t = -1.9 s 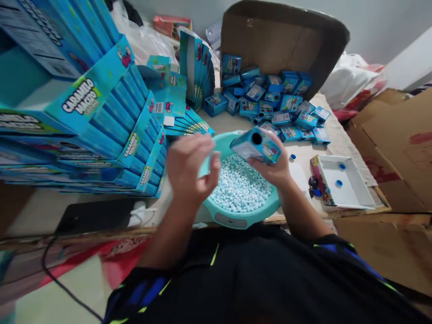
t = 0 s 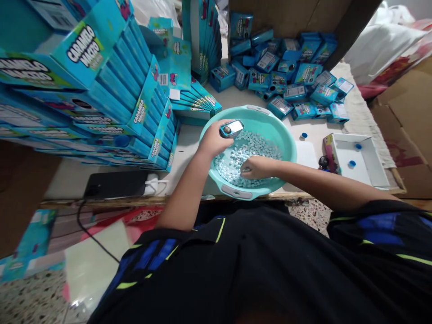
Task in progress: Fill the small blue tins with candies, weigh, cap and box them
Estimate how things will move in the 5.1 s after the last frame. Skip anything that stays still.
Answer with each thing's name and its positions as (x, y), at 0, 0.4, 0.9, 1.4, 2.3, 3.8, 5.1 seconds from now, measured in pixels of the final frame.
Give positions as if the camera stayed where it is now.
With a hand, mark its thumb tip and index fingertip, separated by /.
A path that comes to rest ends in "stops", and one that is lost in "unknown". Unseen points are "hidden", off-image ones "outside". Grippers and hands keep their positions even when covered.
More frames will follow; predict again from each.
small blue candy tin: (232, 130) (236, 139) (238, 144) (239, 148) (237, 145) (236, 143) hidden
handful of pale blue candies: (246, 169) (257, 138) (244, 120) (249, 124) (248, 126) (241, 132) hidden
left hand: (230, 143)/(237, 124) (237, 148)/(240, 135) (245, 153)/(246, 147) (246, 153)/(246, 146) (247, 153)/(243, 142) (245, 148)/(241, 141) (236, 134)/(236, 133)
right hand: (242, 174)/(248, 178) (250, 115)/(247, 130) (250, 88)/(235, 108) (258, 90)/(244, 112) (255, 102)/(245, 116) (241, 115)/(234, 120) (218, 142)/(205, 136)

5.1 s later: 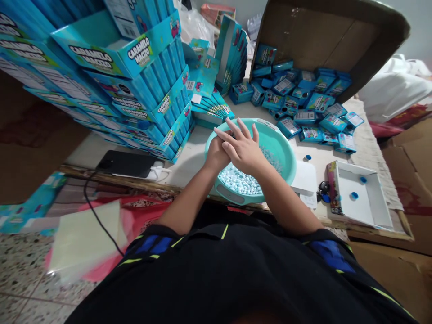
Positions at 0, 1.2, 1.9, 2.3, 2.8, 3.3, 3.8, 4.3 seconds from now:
small blue candy tin: hidden (236, 138) (243, 145) (245, 152) (246, 155) (244, 152) (244, 145) (242, 145)
handful of pale blue candies: hidden hidden (263, 154) (252, 138) (249, 147) (247, 151) hidden hidden
left hand: (241, 139)/(241, 139) (244, 144)/(239, 132) (248, 153)/(246, 139) (250, 159)/(251, 151) (249, 162)/(253, 153) (251, 161)/(254, 152) (251, 153)/(248, 139) (248, 152)/(246, 138)
right hand: (223, 141)/(213, 134) (241, 194)/(243, 181) (252, 155)/(252, 158) (259, 118)/(245, 124) (259, 125)/(248, 131) (254, 125)/(244, 130) (259, 130)/(254, 135) (254, 142)/(248, 142)

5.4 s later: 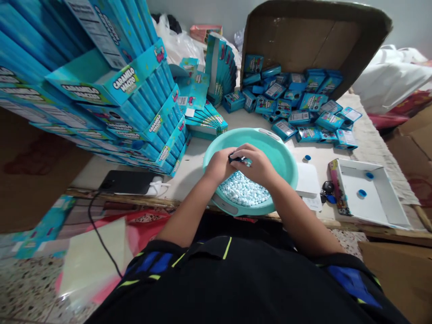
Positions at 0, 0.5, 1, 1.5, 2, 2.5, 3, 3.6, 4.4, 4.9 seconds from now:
small blue candy tin: (238, 159) (228, 145) (230, 146) (231, 153) (234, 161) (233, 161) (229, 154) (230, 157) (231, 158) (229, 155)
handful of pale blue candies: hidden hidden hidden (244, 162) (237, 139) (238, 149) (235, 149) hidden hidden hidden
left hand: (243, 161)/(244, 156) (237, 149)/(230, 136) (238, 148)/(230, 136) (236, 158)/(236, 146) (244, 167)/(244, 162) (240, 165)/(241, 161) (236, 160)/(235, 158) (239, 163)/(238, 157) (237, 165)/(238, 155) (238, 159)/(239, 153)
right hand: (232, 161)/(230, 159) (239, 176)/(239, 170) (228, 198)/(233, 189) (231, 162)/(234, 164) (238, 124)/(237, 131) (237, 132)/(239, 139) (233, 133)/(234, 141) (229, 135)/(232, 146) (236, 154)/(232, 156) (233, 151)/(231, 157)

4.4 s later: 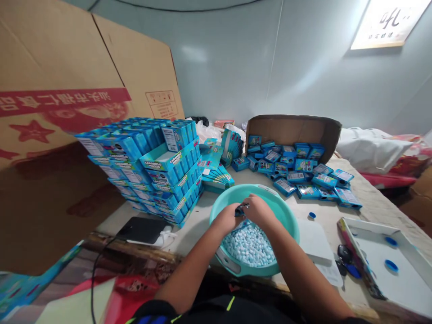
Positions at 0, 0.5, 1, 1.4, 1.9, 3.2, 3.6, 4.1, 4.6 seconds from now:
small blue candy tin: (240, 211) (238, 207) (239, 208) (239, 205) (237, 205) (236, 201) (258, 191) (323, 221) (324, 220)
left hand: (245, 217)/(246, 209) (245, 212)/(247, 207) (245, 213)/(246, 205) (246, 212)/(246, 202) (244, 209)/(240, 194) (242, 206)/(225, 185) (245, 205)/(228, 180) (243, 240)/(244, 233) (248, 238)/(244, 232)
right hand: (244, 206)/(241, 209) (241, 204)/(240, 209) (244, 201)/(240, 205) (251, 199)/(241, 195) (239, 198)/(238, 197) (242, 194)/(239, 195) (258, 192)/(265, 187) (321, 222)/(331, 220) (370, 278)/(363, 270)

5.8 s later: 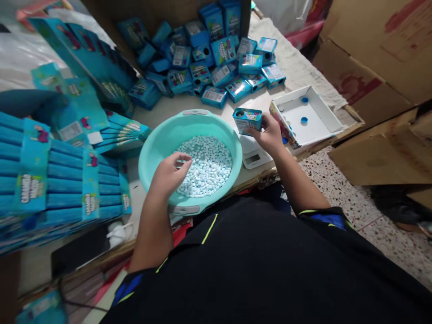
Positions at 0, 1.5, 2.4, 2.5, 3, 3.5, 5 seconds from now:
left hand: (194, 163)/(192, 161) (206, 167)/(205, 159) (208, 177)/(207, 175) (209, 172)/(207, 172) (209, 167)/(205, 167) (199, 141)/(197, 134) (203, 142)/(192, 120)
right hand: (246, 128)/(249, 118) (254, 118)/(260, 94) (280, 142)/(284, 129) (278, 140)/(280, 130) (279, 141)/(277, 133) (253, 124)/(261, 101) (244, 125)/(251, 104)

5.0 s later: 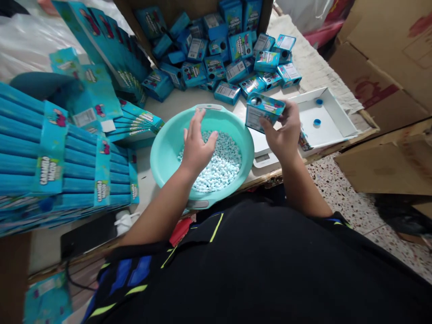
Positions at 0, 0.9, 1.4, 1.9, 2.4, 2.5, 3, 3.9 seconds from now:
small blue candy tin: (265, 113) (270, 125) (270, 125) (270, 125) (233, 133) (231, 136) (244, 126) (271, 125)
left hand: (216, 135)/(207, 112) (224, 169)/(222, 165) (224, 169)/(221, 165) (227, 154)/(224, 155) (205, 121)/(216, 130) (203, 121)/(215, 129) (209, 124)/(217, 130) (221, 172)/(218, 164)
right hand: (261, 120)/(269, 100) (297, 158)/(296, 151) (297, 159)/(294, 152) (270, 133)/(279, 115) (237, 142)/(220, 130) (234, 145)/(217, 135) (247, 137)/(248, 115) (291, 147)/(296, 138)

